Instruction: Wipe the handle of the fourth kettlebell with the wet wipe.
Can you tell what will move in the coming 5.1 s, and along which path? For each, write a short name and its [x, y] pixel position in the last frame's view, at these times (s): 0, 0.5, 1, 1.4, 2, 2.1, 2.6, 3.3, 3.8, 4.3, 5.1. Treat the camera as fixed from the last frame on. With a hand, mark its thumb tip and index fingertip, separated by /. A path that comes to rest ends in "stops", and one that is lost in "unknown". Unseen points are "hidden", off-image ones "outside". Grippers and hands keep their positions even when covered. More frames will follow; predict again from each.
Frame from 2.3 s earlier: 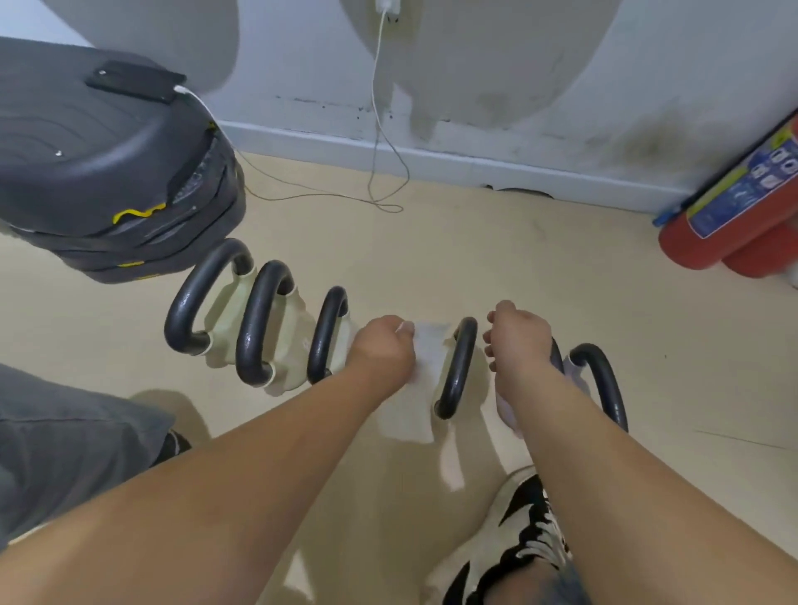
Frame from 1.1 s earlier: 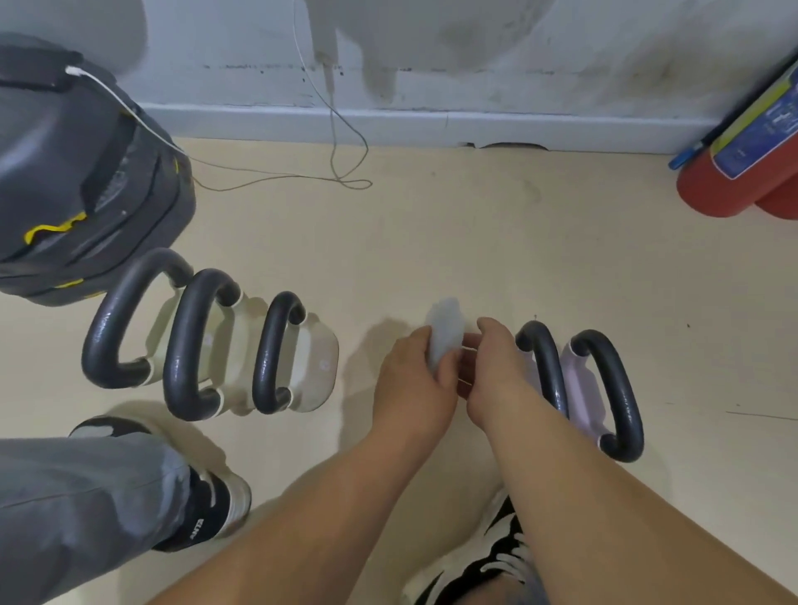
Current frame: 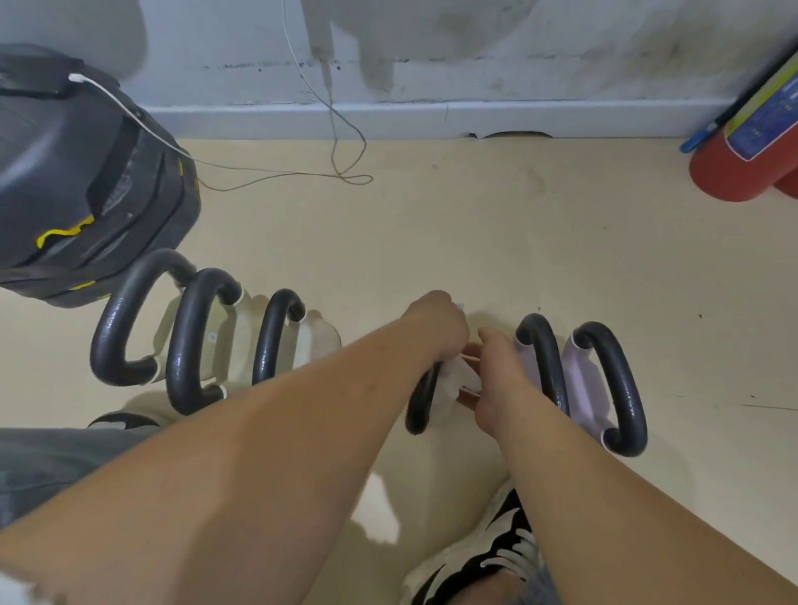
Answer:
white wet wipe: [459, 375] [446, 334] [417, 370] [409, 348] [416, 364] [421, 362] [416, 357] [420, 372] [422, 310] [419, 306] [426, 317]
left hand: [448, 315]/[443, 314] [454, 363]/[445, 301] [438, 422]/[439, 343] [423, 380]/[437, 375] [402, 386]/[388, 374] [401, 387]/[403, 387] [356, 398]/[369, 378] [343, 400]/[356, 378] [373, 380]/[386, 364] [372, 375]/[384, 359] [385, 383]/[394, 368]
right hand: [476, 333]/[458, 345] [463, 351]/[449, 359] [472, 354]/[463, 371] [412, 349]/[415, 365] [451, 332]/[426, 368] [462, 331]/[468, 359] [424, 350]/[423, 356] [401, 396]/[449, 357] [430, 313]/[431, 325] [421, 333]/[431, 297] [442, 310]/[435, 319]

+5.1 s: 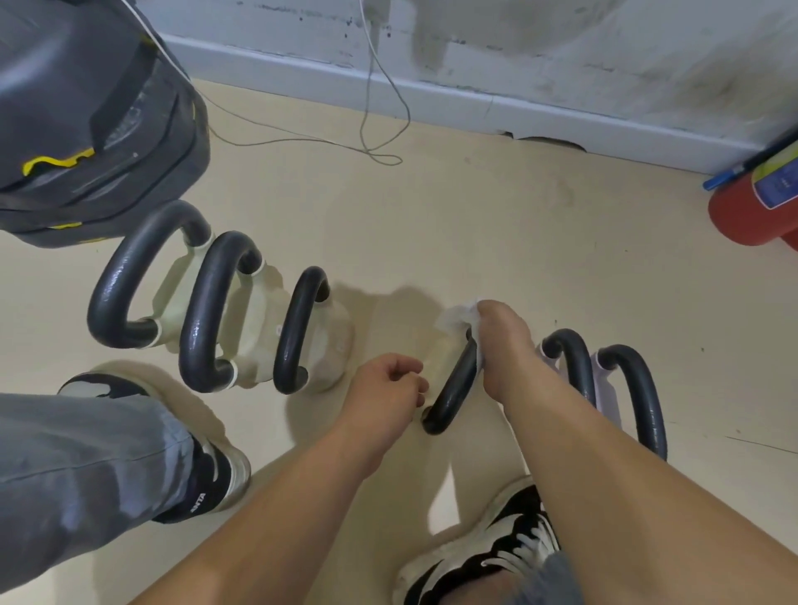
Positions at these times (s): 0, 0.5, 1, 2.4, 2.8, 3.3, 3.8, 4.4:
white wet wipe: [459, 319] [435, 375] [452, 354] [474, 312] [477, 353] [426, 404] [449, 372] [413, 331]
beige kettlebell with black handle: [445, 374] [445, 374] [445, 374] [445, 374] [445, 374] [445, 374] [445, 374] [424, 353]
left hand: [413, 383]/[424, 369] [380, 382]/[390, 367] [408, 380]/[419, 366] [402, 385]/[416, 383] [383, 381]/[395, 384] [366, 362]/[392, 372] [408, 390]/[426, 388] [411, 398]/[420, 400]
right hand: [475, 315]/[469, 324] [449, 355]/[468, 345] [476, 312]/[471, 316] [479, 310]/[465, 316] [418, 406]/[426, 399] [436, 343]/[455, 394] [490, 322]/[476, 345] [467, 275]/[415, 313]

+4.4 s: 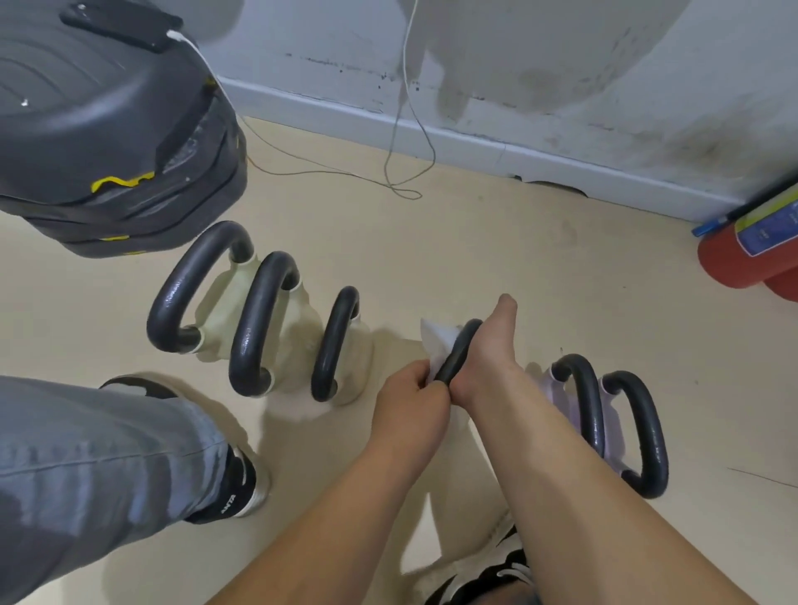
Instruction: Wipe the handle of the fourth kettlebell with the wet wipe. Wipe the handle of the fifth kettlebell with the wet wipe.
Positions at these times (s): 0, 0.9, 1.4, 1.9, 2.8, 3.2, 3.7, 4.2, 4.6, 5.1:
white wet wipe: [439, 343] [393, 322] [445, 346] [563, 403] [519, 396] [577, 406] [568, 383] [572, 421] [499, 402] [488, 398]
beige kettlebell with black handle: [451, 362] [411, 338] [403, 352] stops
purple kettlebell with black handle: [574, 399] [574, 399] [574, 399] [574, 399] [574, 399] [574, 399] [609, 413] [603, 407] [542, 409] [562, 389]
left hand: [438, 402]/[448, 402] [386, 328]/[397, 350] [397, 321]/[408, 327] [566, 367]/[572, 375] [510, 337]/[496, 333] [598, 361]/[594, 399] [571, 393]/[568, 399] [581, 377]/[575, 395] [520, 377]/[500, 401] [471, 422]/[477, 376]
right hand: [488, 295]/[441, 326] [424, 286]/[386, 316] [463, 309]/[449, 305] [556, 343]/[549, 350] [621, 374]/[620, 387] [698, 387]/[615, 413] [710, 396]/[642, 414] [669, 365]/[617, 388] [568, 389]/[557, 395] [523, 365]/[502, 380]

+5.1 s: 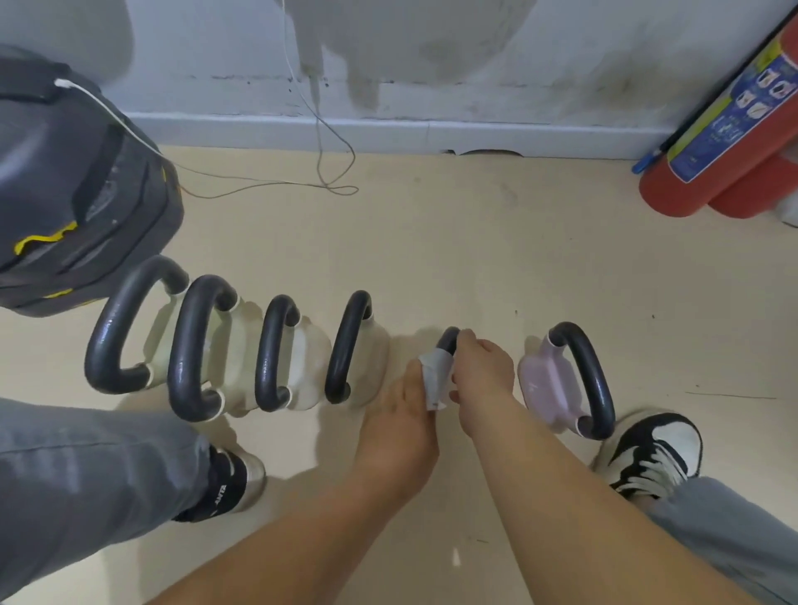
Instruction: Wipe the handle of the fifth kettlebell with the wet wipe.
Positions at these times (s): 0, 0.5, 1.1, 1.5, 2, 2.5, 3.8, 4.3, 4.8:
white wet wipe: [435, 377] [452, 332] [441, 353] [459, 372] [438, 357] [458, 330] [459, 334] [444, 348] [427, 363]
left hand: [422, 403]/[423, 357] [442, 380]/[463, 317] [446, 367]/[439, 344] [465, 325]/[463, 332] [433, 384]/[437, 330] [457, 353]/[464, 330] [415, 371]/[437, 377] [404, 364]/[413, 339] [382, 340]/[395, 334]
right hand: [464, 339]/[447, 356] [489, 344]/[466, 353] [475, 357]/[452, 362] [485, 363]/[466, 367] [472, 360]/[455, 363] [473, 361]/[453, 363] [448, 341]/[444, 344] unknown

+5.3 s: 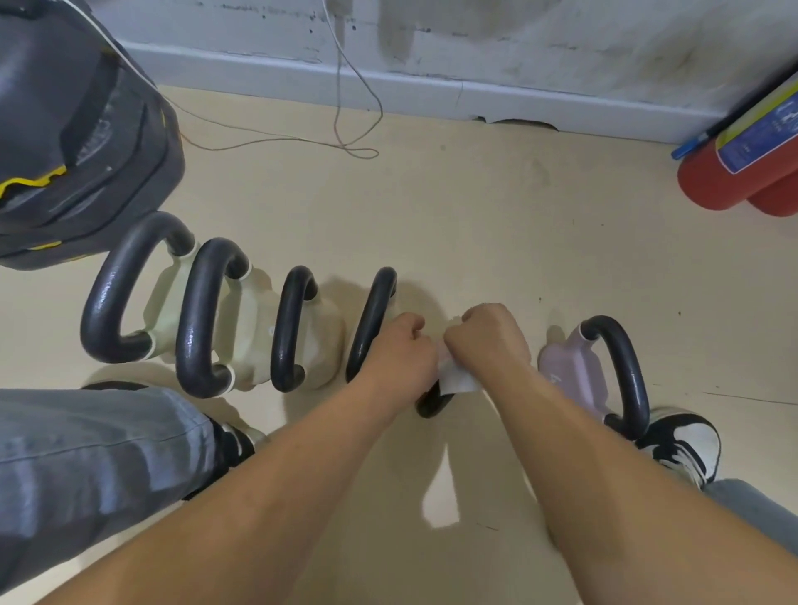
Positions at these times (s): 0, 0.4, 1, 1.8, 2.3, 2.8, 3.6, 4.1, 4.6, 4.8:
white wet wipe: [456, 372] [486, 331] [458, 345] [479, 341] [467, 317] [448, 294] [613, 366] [625, 354] [594, 375] [592, 377]
purple kettlebell with black handle: [443, 384] [443, 384] [443, 384] [479, 355] [468, 340] [445, 309] [439, 330] stops
purple kettlebell with black handle: [592, 377] [592, 377] [592, 377] [592, 377] [592, 377] [592, 377] [592, 377] [611, 378] [576, 378] [565, 377]
left hand: [425, 335]/[425, 313] [416, 301]/[421, 311] [423, 318]/[427, 319] [482, 357]/[470, 354] [477, 326]/[471, 345] [455, 306]/[452, 310] [600, 375]/[612, 395] [643, 355]/[623, 361] [606, 345]/[603, 371] [594, 344]/[596, 371]
right hand: [463, 339]/[465, 333] [416, 382]/[424, 374] [487, 304]/[470, 313] [542, 304]/[490, 338] [472, 336]/[465, 336] [468, 292]/[451, 301] [689, 351]/[658, 367] [673, 377]/[646, 374] [609, 350]/[580, 350] [594, 361]/[564, 359]

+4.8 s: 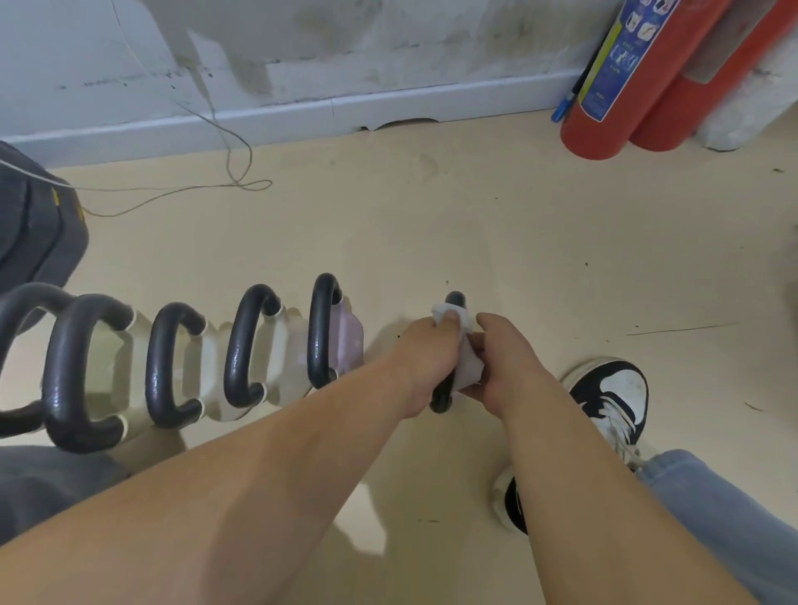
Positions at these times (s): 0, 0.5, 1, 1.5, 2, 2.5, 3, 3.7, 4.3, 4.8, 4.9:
white wet wipe: [463, 346] [425, 379] [423, 375] [461, 341] [455, 374] [460, 324] [453, 344] [450, 400] [431, 408] [441, 395] [444, 394]
purple kettlebell with black handle: [449, 353] [454, 359] [455, 361] [455, 347] [456, 350] [467, 343] [445, 364] [454, 355] stops
left hand: [454, 313]/[470, 339] [417, 351]/[436, 350] [407, 375]/[429, 367] [477, 382]/[469, 312] [463, 428]/[499, 375] [477, 372]/[498, 368] [405, 415]/[430, 396] [412, 409]/[419, 402] [395, 418]/[416, 401] [409, 400]/[423, 384] [406, 395]/[416, 377]
right hand: [470, 330]/[451, 336] [474, 340]/[457, 348] [492, 348]/[473, 354] [520, 351]/[503, 352] [500, 342]/[490, 340] [491, 338]/[486, 345] [453, 295]/[455, 319] [431, 400]/[461, 401] [437, 353]/[439, 366] [425, 390]/[433, 408] [429, 389]/[433, 397]

